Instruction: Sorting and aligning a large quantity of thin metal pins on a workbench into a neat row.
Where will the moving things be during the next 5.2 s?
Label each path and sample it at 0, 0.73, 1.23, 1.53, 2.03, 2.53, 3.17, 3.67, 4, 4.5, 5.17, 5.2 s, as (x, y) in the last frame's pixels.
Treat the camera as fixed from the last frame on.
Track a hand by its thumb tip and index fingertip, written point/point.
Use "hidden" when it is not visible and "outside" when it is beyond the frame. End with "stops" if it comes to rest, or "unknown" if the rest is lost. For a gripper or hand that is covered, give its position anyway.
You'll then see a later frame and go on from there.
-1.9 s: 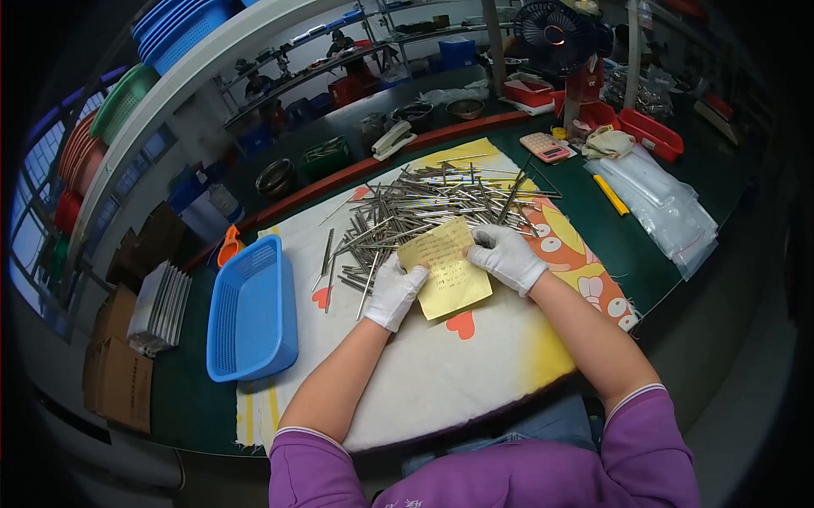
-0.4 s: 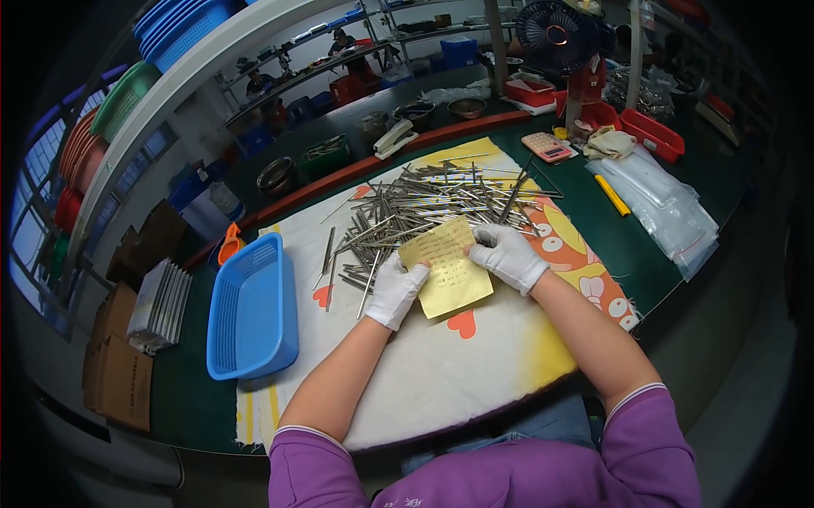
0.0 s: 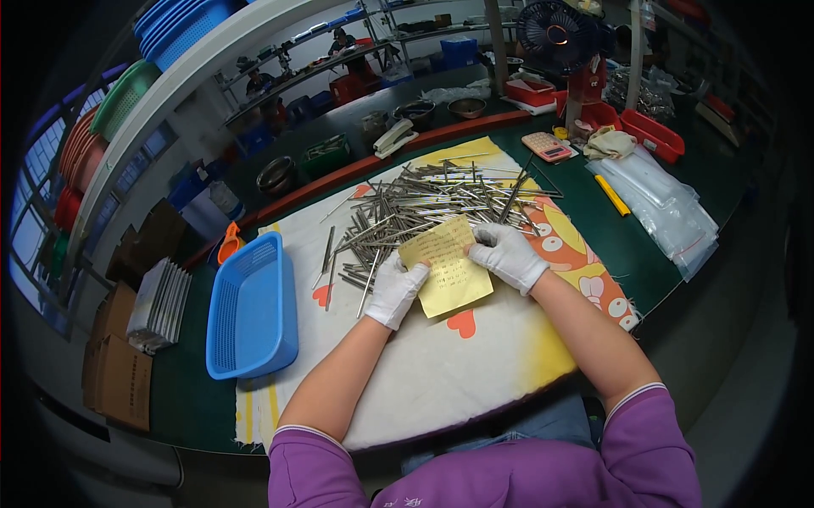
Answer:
yellow handwritten paper note: (446, 265) (447, 266) (446, 267) (445, 266) (445, 264) (444, 263) (443, 261) (444, 261) (460, 244) (466, 254) stops
left hand: (429, 261)/(426, 249) (429, 261)/(424, 248) (429, 262)/(425, 250) (428, 262)/(425, 250) (427, 260)/(422, 247) (426, 259)/(423, 247) (425, 258)/(422, 246) (426, 258)/(422, 245) (422, 254)/(408, 233) (437, 266)/(431, 262) (512, 345)/(511, 336) (526, 361)/(527, 349)
right hand: (463, 250)/(460, 245) (463, 250)/(462, 243) (463, 250)/(461, 244) (463, 250)/(462, 243) (461, 250)/(457, 246) (463, 250)/(460, 247) (464, 249)/(463, 248) (465, 247)/(465, 245) (479, 238)/(487, 232) (497, 209)/(509, 205) (567, 281)/(574, 280) (568, 279)/(574, 279)

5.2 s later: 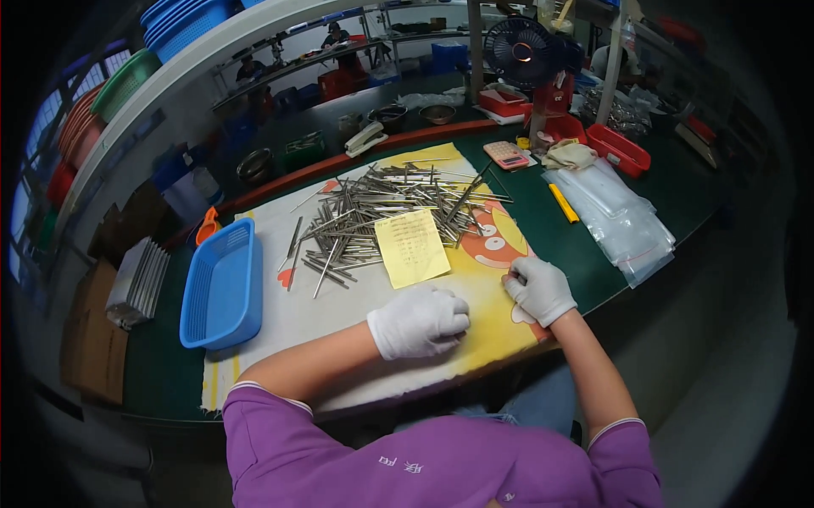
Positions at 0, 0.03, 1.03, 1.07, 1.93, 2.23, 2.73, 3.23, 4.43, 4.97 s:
left hand: (450, 333)/(449, 325) (463, 349)/(463, 337) (529, 357)/(535, 346) (529, 357)/(535, 346) (533, 357)/(537, 347) stops
right hand: (508, 278)/(515, 278) (508, 277)/(515, 278) (545, 282)/(548, 281) stops

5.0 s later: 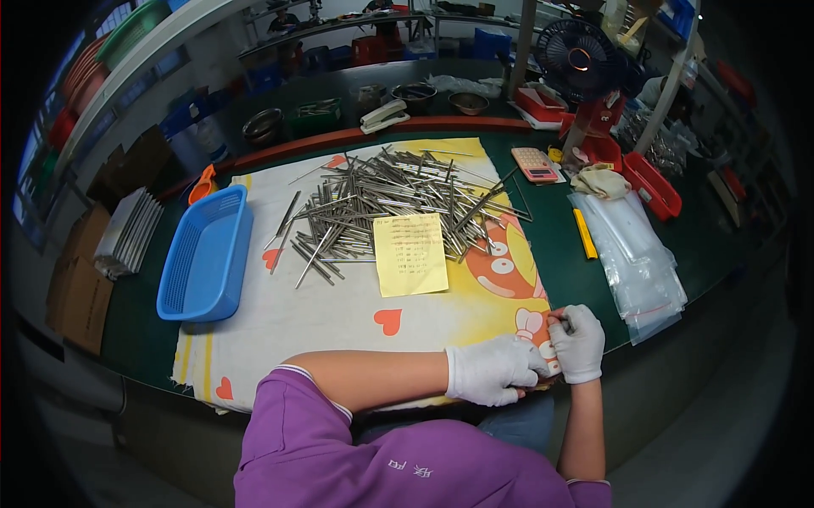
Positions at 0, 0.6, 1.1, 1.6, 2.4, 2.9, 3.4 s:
left hand: (518, 395)/(527, 387) (517, 393)/(525, 385) (520, 384)/(529, 381) (520, 386)/(527, 383) (521, 388)/(526, 384) (516, 385)/(530, 381) (503, 389)/(516, 381)

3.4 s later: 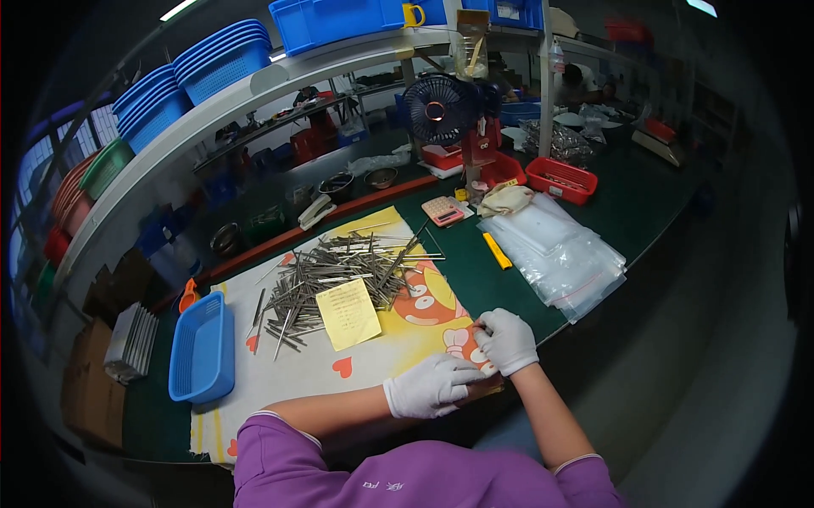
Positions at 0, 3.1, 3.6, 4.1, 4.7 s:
black charging cable: hidden hidden (416, 28) (466, 26) (456, 44)
left hand: (460, 401)/(465, 390) (418, 448)/(445, 420) (428, 224)/(422, 214) (426, 150)/(395, 123) (446, 137)/(408, 119)

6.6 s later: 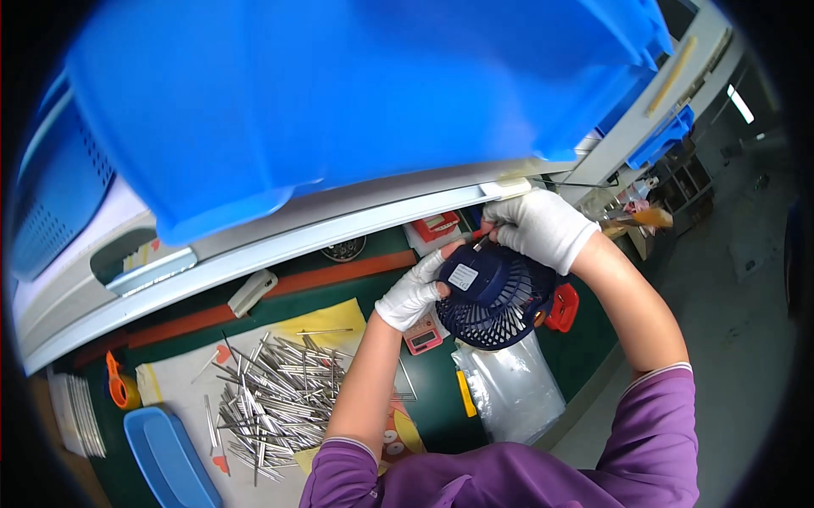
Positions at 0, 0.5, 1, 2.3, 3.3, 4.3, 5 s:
dark blue clip-on fan: (491, 296) (467, 304) (448, 314) (448, 313) (472, 275) (501, 289) (497, 289)
black charging cable: (579, 185) (534, 188) (534, 183) (528, 180) hidden (552, 193) (552, 193)
left hand: (445, 289)/(461, 242) (426, 277)/(427, 243) (400, 264)/(411, 257) (403, 256)/(418, 259) (436, 311)/(420, 233) (487, 325)/(474, 289) (474, 340)/(469, 287)
right hand: (499, 233)/(491, 227) (482, 237)/(479, 234) (483, 247)/(475, 246) (471, 249)/(468, 245) (531, 331)/(523, 318) (481, 278)/(461, 260) (459, 279)/(447, 265)

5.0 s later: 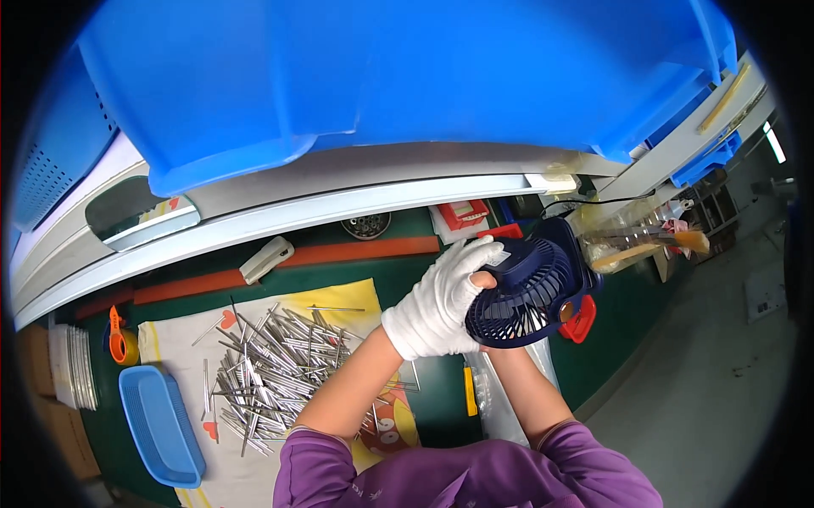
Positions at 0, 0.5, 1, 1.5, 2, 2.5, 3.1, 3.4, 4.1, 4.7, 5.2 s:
dark blue clip-on fan: (521, 290) (515, 291) (514, 291) (512, 288) (503, 260) (502, 263) (500, 263) (497, 262) (469, 242) (468, 236) (478, 253)
left hand: (490, 339)/(495, 283) (477, 347)/(483, 283) (475, 346)/(481, 277) (477, 341)/(481, 273) (469, 317)/(475, 235) (465, 279)/(468, 223) (466, 285)/(458, 232) (468, 304)/(460, 234) (423, 269)/(442, 213) (426, 255)/(430, 204) (435, 231)/(448, 193)
right hand: (482, 273)/(472, 257) (463, 276)/(460, 252) (474, 267)/(458, 249) (493, 266)/(466, 251) (499, 294)/(472, 254) (493, 306)/(471, 275) (486, 302)/(473, 277) (480, 299)/(478, 279) (456, 284)/(461, 267) (464, 356)/(461, 327) (475, 409)/(472, 385)

